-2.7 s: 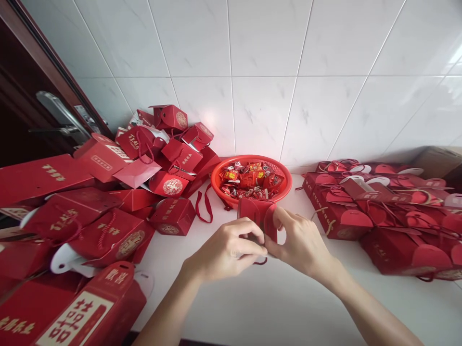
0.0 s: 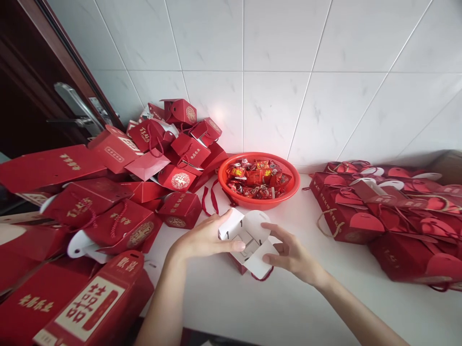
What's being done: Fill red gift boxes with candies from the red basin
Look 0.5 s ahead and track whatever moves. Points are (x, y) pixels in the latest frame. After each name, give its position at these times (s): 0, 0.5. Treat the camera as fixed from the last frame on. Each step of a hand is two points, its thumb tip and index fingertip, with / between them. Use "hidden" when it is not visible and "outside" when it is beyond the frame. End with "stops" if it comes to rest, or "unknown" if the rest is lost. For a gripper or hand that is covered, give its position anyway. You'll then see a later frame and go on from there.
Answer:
small red gift box with red cord handles: (249, 243) (253, 231)
left hand: (245, 247)/(244, 221) (241, 239)/(238, 202)
right hand: (262, 256)/(258, 226) (270, 241)/(267, 216)

